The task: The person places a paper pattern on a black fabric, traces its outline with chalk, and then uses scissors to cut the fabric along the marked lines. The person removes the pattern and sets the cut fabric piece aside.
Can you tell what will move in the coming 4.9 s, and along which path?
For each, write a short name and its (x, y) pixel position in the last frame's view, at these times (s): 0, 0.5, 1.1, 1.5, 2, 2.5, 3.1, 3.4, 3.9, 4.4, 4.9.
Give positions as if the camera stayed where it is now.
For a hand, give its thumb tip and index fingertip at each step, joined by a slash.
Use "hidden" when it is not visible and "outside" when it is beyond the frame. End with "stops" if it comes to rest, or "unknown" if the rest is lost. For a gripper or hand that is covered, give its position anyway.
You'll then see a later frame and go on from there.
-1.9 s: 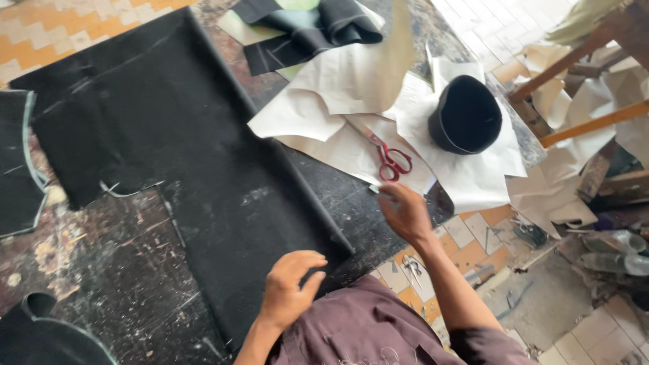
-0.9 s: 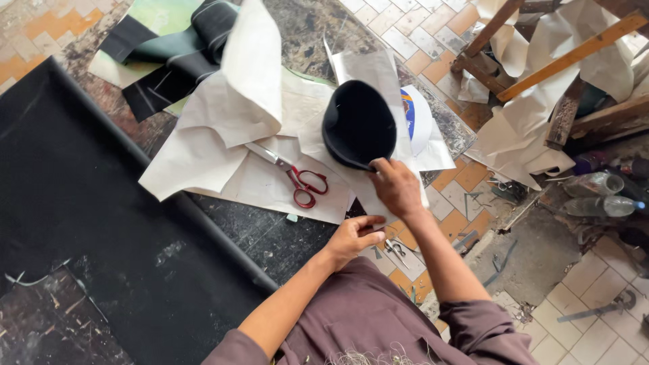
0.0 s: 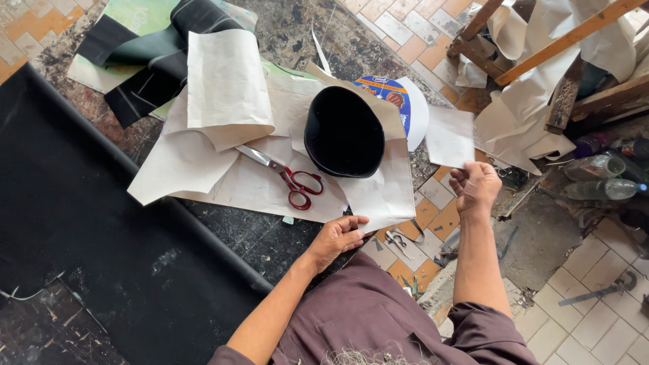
black round cap: (344, 132) (344, 132) (344, 132) (366, 135) (411, 146) stops
small four-sided paper pattern: (449, 136) (438, 145) hidden hidden hidden hidden hidden hidden (249, 300) (249, 287) (244, 288)
large curled white paper pattern: (228, 86) (228, 86) (228, 86) (228, 86) (138, 66) (121, 103) (237, 144) (259, 162) (211, 281) (222, 248) (250, 238)
white paper pattern with curved cutouts: (380, 187) (385, 187) (326, 159) (326, 159) (326, 159) (349, 118) (342, 167) (339, 195) (331, 246) stops
left hand: (362, 232)/(368, 220) (364, 235)/(372, 224) (367, 239)/(377, 228) (299, 161)/(270, 144) (172, 104)/(164, 98) (123, 120)/(102, 111) (329, 199)/(321, 167) (256, 303)/(259, 294) (219, 350)/(195, 340) (228, 336)/(201, 327) (226, 331)/(200, 321)
right hand: (465, 162)/(467, 164) (454, 160)/(459, 162) (385, 182)/(399, 143) (375, 182)/(383, 177) (362, 180)/(372, 163) (291, 120)/(292, 93) (283, 121)/(282, 120) (331, 198)/(333, 201) (232, 342)/(242, 326) (279, 274)/(271, 269) (276, 222)/(282, 188)

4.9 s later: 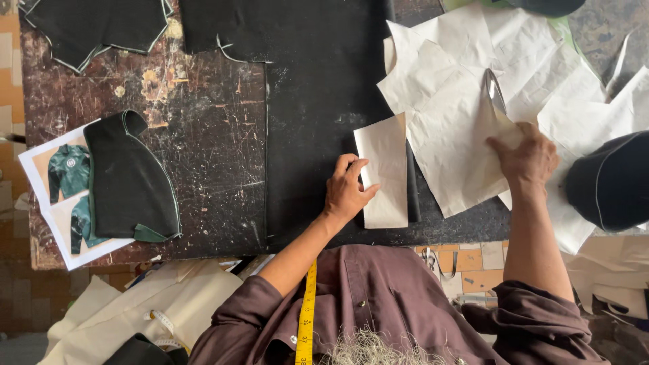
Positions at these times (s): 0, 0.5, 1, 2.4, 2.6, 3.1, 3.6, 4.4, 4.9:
small four-sided paper pattern: (384, 170) (386, 166) (380, 158) (384, 157) stops
large curled white paper pattern: (458, 140) (539, 100) (520, 119) stops
left hand: (378, 186)/(367, 161) (380, 183)/(367, 157) (379, 181)/(367, 153) (388, 196)/(404, 129) (388, 197)/(404, 129) (387, 198)/(403, 130) (392, 195)/(403, 130) stops
right hand: (485, 147)/(519, 128) (579, 125)/(615, 106) (403, 200)/(398, 177) (404, 203)/(406, 176) (404, 203)/(406, 177) (408, 202)/(408, 183) (406, 206)/(407, 184) (405, 204)/(407, 181) (409, 200)/(410, 182)

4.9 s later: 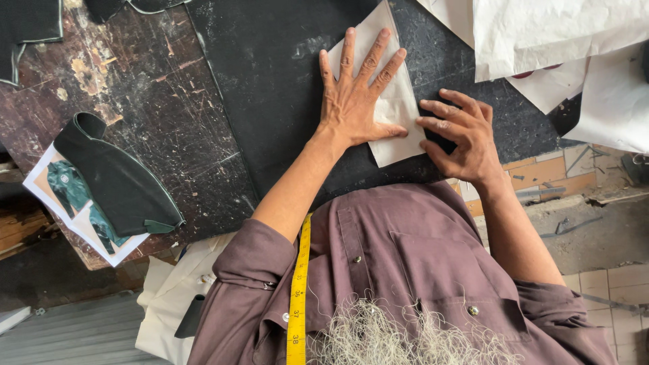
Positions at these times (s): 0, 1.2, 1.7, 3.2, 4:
small four-sided paper pattern: (387, 97) (390, 100) (391, 100) (401, 99) (398, 99)
left hand: (405, 140)/(404, 51) (409, 142)/(407, 54) (408, 140)/(405, 54) (415, 136)/(416, 48) (411, 143)/(415, 58)
right hand: (425, 144)/(423, 120) (428, 150)/(435, 130) (437, 141)/(437, 131) (444, 113)/(445, 100) (407, 14)/(413, 12)

